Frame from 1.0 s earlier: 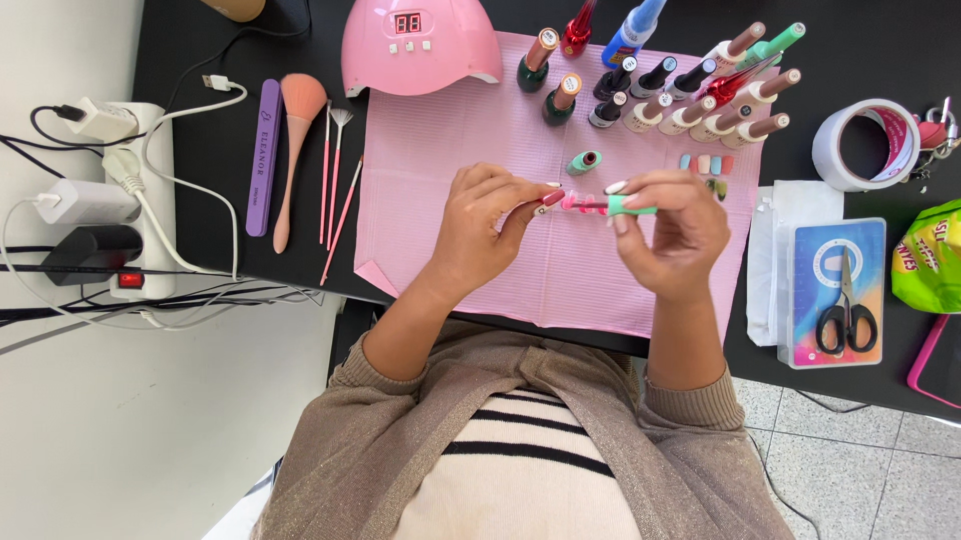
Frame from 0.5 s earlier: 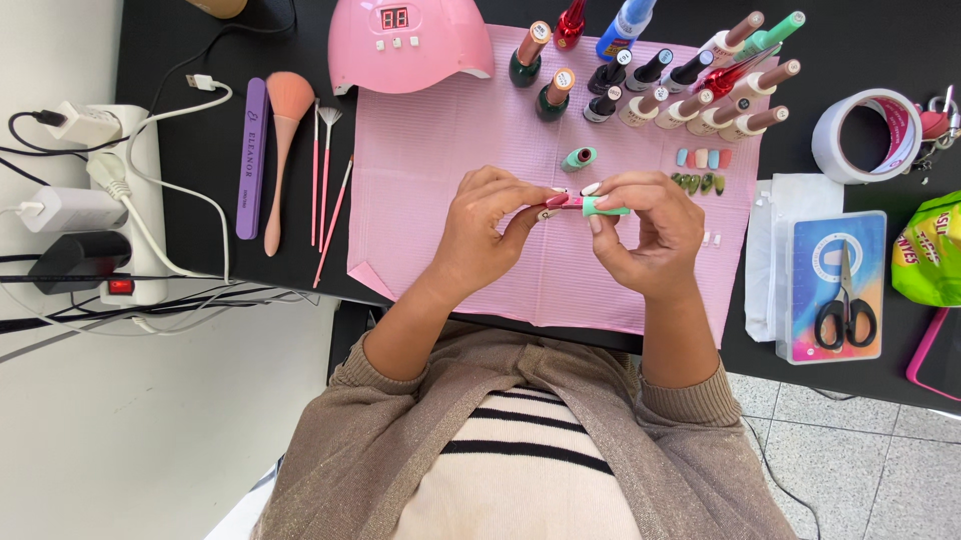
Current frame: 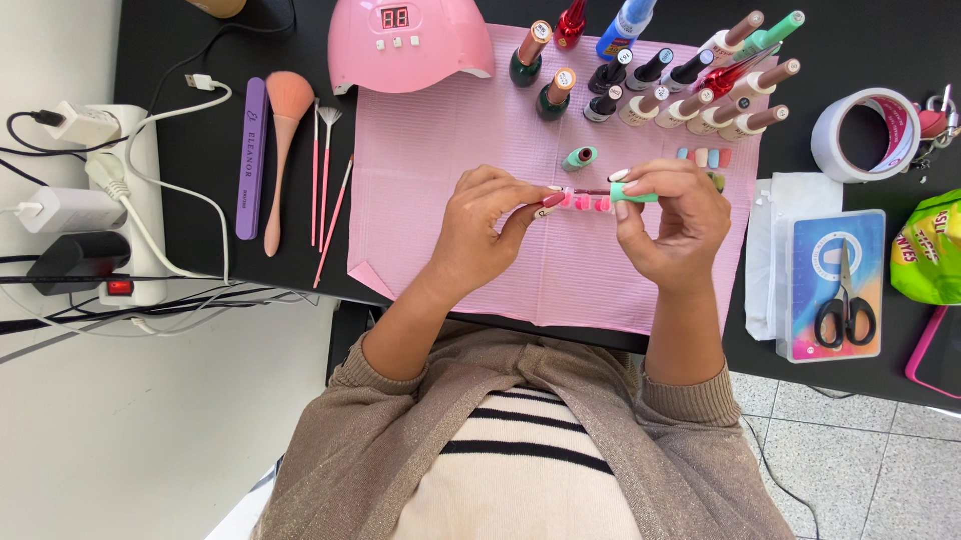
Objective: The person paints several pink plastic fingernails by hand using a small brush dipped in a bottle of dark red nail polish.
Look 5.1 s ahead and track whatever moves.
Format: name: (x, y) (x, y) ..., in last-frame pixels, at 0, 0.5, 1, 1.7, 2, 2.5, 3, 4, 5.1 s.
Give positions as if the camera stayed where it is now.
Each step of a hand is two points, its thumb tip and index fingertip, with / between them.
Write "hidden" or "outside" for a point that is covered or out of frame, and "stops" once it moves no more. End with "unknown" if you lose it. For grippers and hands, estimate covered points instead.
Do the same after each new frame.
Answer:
nail polish brush with mint green cap: (622, 192) (596, 201) (595, 204) (590, 204) (611, 191) (602, 193) (624, 192) (639, 158) (620, 151)
dark red plastic fingernail on small stand: (551, 201) (553, 201) (550, 200) (552, 200) (551, 202) (551, 202) (546, 202) (540, 209) (534, 216)
left hand: (544, 206)/(554, 198) (537, 199)/(550, 194) (532, 197)/(548, 190) (531, 198)/(548, 192) (527, 198)/(548, 190) (527, 197)/(546, 190) (537, 206)/(549, 198) (532, 208)/(542, 199) (519, 203)/(532, 202)
right hand: (611, 196)/(626, 191) (586, 204)/(600, 199) (585, 208)/(599, 201) (577, 207)/(591, 200) (602, 194)/(615, 190) (594, 194)/(607, 192) (616, 197)/(633, 188) (647, 161)/(637, 159) (623, 155)/(610, 152)

